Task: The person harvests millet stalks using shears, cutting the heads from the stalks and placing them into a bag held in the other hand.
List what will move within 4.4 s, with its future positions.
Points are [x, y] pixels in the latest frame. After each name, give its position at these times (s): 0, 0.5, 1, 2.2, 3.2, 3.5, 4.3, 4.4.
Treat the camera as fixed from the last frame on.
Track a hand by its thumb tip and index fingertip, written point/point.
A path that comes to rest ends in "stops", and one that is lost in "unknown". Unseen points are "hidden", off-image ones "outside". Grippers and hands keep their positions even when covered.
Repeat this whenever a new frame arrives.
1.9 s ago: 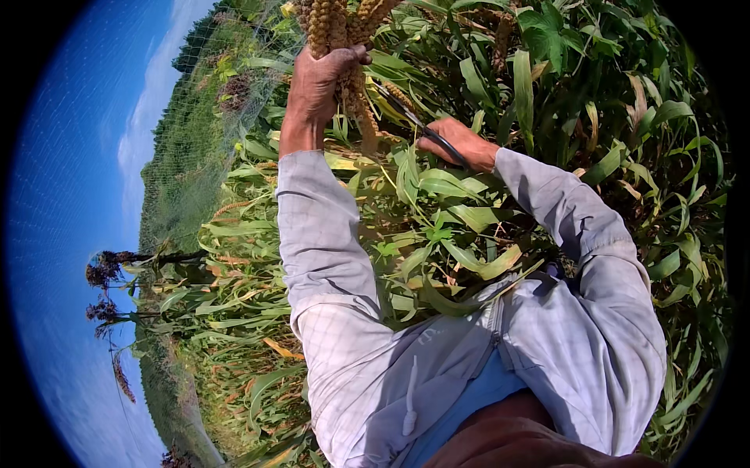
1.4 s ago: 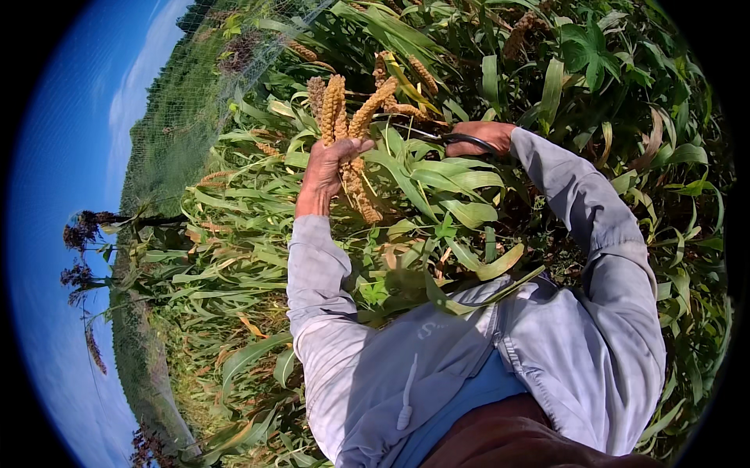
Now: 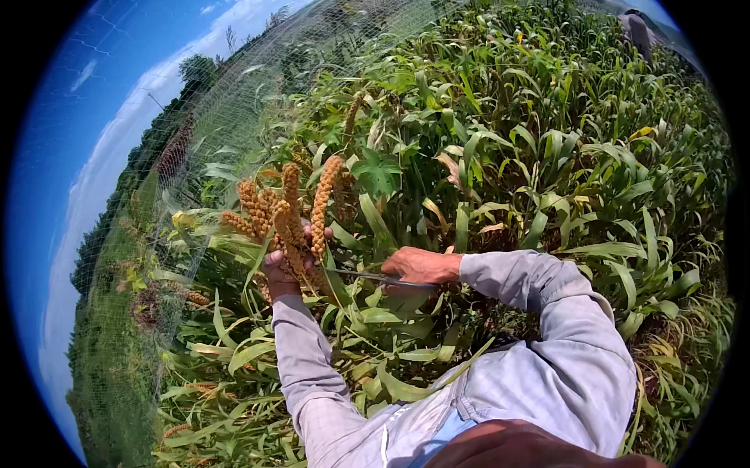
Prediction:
black shears: [384, 278] [448, 273] [559, 277] [583, 417] outside outside [592, 322] [582, 303]
bunch of millet heads: [287, 220] [399, 181] [533, 115] [658, 370] [556, 422] hidden hidden hidden
white sack: hidden hidden hidden [590, 404] [560, 413] [560, 415] [613, 382] [613, 382]
left hand: [275, 252]/[299, 215] [373, 209]/[404, 185] [514, 137]/[531, 119] [645, 378]/[643, 379] [544, 416]/[550, 418] [558, 411]/[558, 411] [527, 242]/[520, 252] [514, 214]/[512, 227]
right hand: [385, 288]/[399, 278] [451, 294]/[460, 293] [556, 286]/[557, 281] [584, 410]/[574, 420] [536, 466]/outside outside [571, 331]/[572, 338] [564, 313]/[565, 322]

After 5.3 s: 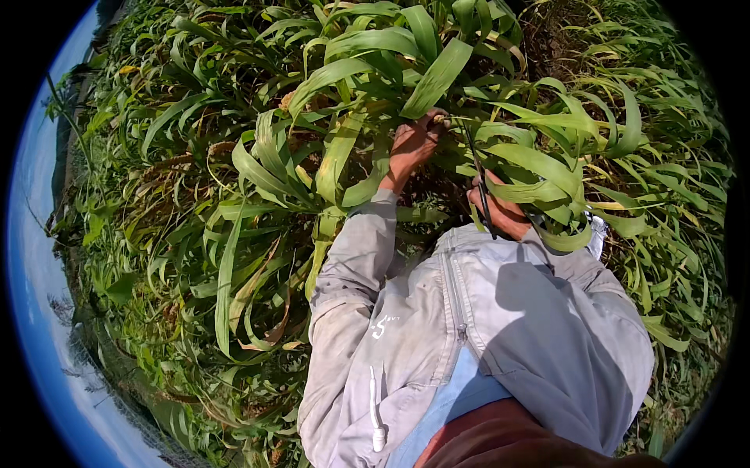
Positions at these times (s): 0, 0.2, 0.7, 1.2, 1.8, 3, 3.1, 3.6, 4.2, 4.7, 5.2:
black shears: [480, 178] [481, 170] [460, 166] [392, 165] [388, 164] [332, 174] [332, 172] [346, 179] [355, 179] [403, 139] [398, 108]
bunch of millet heads: hidden hidden [386, 154] [266, 157] [290, 164] [268, 208] [258, 212] [278, 194] [321, 199] [331, 192] [344, 184]
left hand: [447, 128]/[442, 111] [443, 124]/[439, 113] [403, 158]/[394, 163] [281, 145]/[256, 136] [311, 153]/[306, 155] [236, 207]/[246, 194] [225, 214]/[226, 203] [268, 192]/[268, 183] [325, 189]/[330, 185] [315, 119]/[301, 100] [326, 95]/[326, 84]
right hand: [478, 195]/[481, 190] [480, 175]/[488, 162] [450, 176]/[455, 181] [395, 184]/[403, 174] [385, 180]/[399, 180] [343, 193]/[358, 186] [344, 191]/[357, 185] [355, 191]/[355, 169] [359, 194]/[374, 172] [397, 157]/[410, 157] [386, 125]/[396, 134]

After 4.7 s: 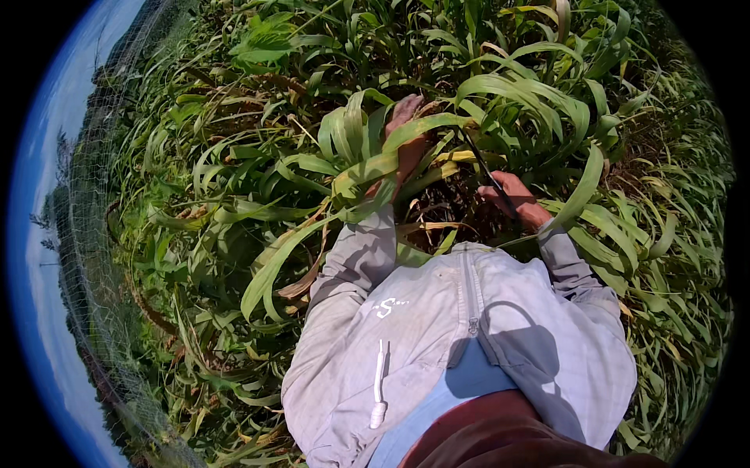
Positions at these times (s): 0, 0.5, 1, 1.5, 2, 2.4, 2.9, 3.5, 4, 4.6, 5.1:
black shears: [490, 177] [500, 149] [494, 169] [422, 216] [229, 171] [264, 148] [248, 164] [249, 105] [370, 92] [340, 100] [319, 173]
bunch of millet heads: [412, 191] [432, 188] [455, 185] [330, 312] [273, 348] [278, 319] [286, 318] [304, 313] [269, 215] [263, 132] [320, 227]
left hand: [424, 122]/[421, 99] [440, 107]/[443, 98] [460, 189]/[459, 190] [353, 337]/[364, 327] [287, 352]/[293, 343] [286, 318]/[292, 310] [277, 305]/[285, 295] [287, 293]/[296, 284] [237, 191]/[237, 184] [232, 117]/[232, 114] [297, 214]/[291, 212]
right hand: [480, 189]/[487, 194] [485, 158]/[487, 169] [478, 167]/[477, 176] [407, 227]/[406, 216] [238, 185]/[246, 159] [252, 153]/[267, 162] [242, 184]/[264, 182] [230, 113]/[244, 130] [364, 113]/[387, 111] [342, 123]/[360, 121] [322, 188]/[327, 166]

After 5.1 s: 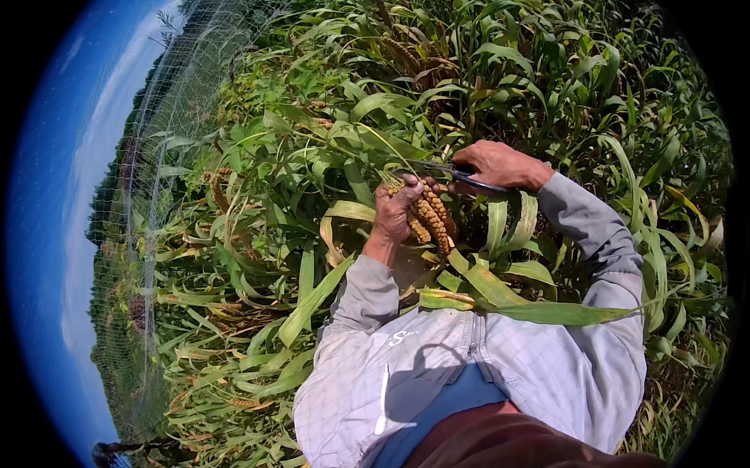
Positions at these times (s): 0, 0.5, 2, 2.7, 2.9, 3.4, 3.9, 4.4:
black shears: [459, 173] [457, 184] [301, 158] [376, 149] [340, 204] [333, 177] [487, 157] [428, 193]
bunch of millet heads: [424, 213] [420, 216] [253, 232] [224, 345] [265, 327] [281, 294] [272, 247] [278, 232]
left hand: [416, 188]/[413, 182] [416, 186]/[418, 176] [239, 194]/[237, 173] [207, 354]/[208, 337] [258, 313]/[269, 300] [277, 277]/[286, 269] [253, 224]/[252, 224] [270, 204]/[267, 196]
right hand: [453, 188]/[468, 172] [452, 193]/[471, 180] [298, 174]/[322, 172] [378, 178]/[398, 174] [345, 226]/[364, 219] [312, 188]/[329, 196] [472, 156]/[481, 168] [422, 206]/[434, 203]

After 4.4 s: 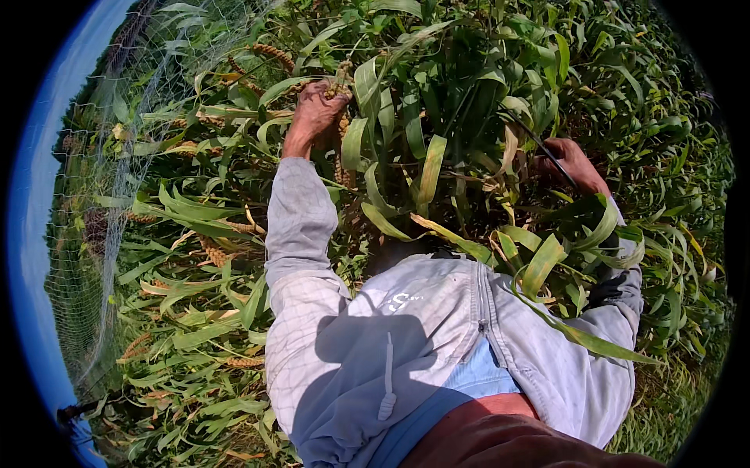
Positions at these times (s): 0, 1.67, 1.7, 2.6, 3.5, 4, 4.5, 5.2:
black shears: [546, 152] [423, 86] [426, 89] [395, 103] [383, 136] [427, 128] [402, 45] [343, 68]
bunch of millet heads: [340, 131] [350, 184] [349, 177] [350, 203] [389, 236] [362, 252] [348, 203] [340, 174]
left hand: [347, 92]/[338, 85] [323, 146]/[328, 140] [320, 145]/[327, 140] [330, 178]/[333, 165] [382, 211]/[369, 189] [368, 230]/[367, 211] [327, 184]/[325, 163] [315, 138]/[313, 132]
right hand: [539, 161]/[544, 163] [428, 92]/[434, 93] [425, 92]/[428, 91] [416, 119]/[418, 120] [385, 147]/[390, 142] [427, 138]/[433, 134] [392, 59]/[384, 51] [343, 75]/[336, 65]

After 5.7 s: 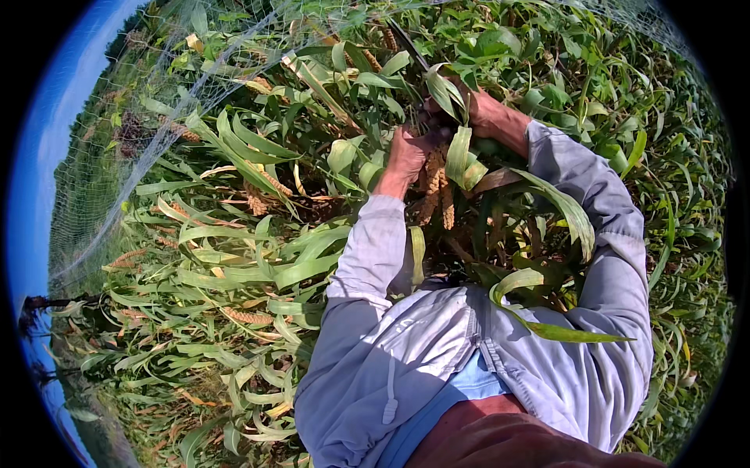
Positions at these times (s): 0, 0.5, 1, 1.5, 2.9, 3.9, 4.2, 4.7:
black shears: [422, 64] [478, 134] [486, 152] [623, 147] [503, 426] [416, 463] [405, 456] [408, 424]
bunch of millet heads: [436, 181] [416, 186] [424, 192] [348, 138] [478, 404] [487, 432] [455, 425] hidden
left hand: [448, 132]/[443, 113] [412, 138]/[410, 133] [422, 146]/[423, 140] [320, 116]/[306, 104] [495, 412]/[497, 406] [485, 441]/[492, 442] [450, 433]/[466, 434] [452, 358]/[463, 350]
right hand: [433, 94]/[423, 87] [462, 134]/[465, 121] [470, 147]/[472, 129] [602, 152]/[594, 142] [483, 419]/[488, 412] [417, 452]/[417, 451] [406, 448]/[405, 445] [404, 418]/[402, 416]

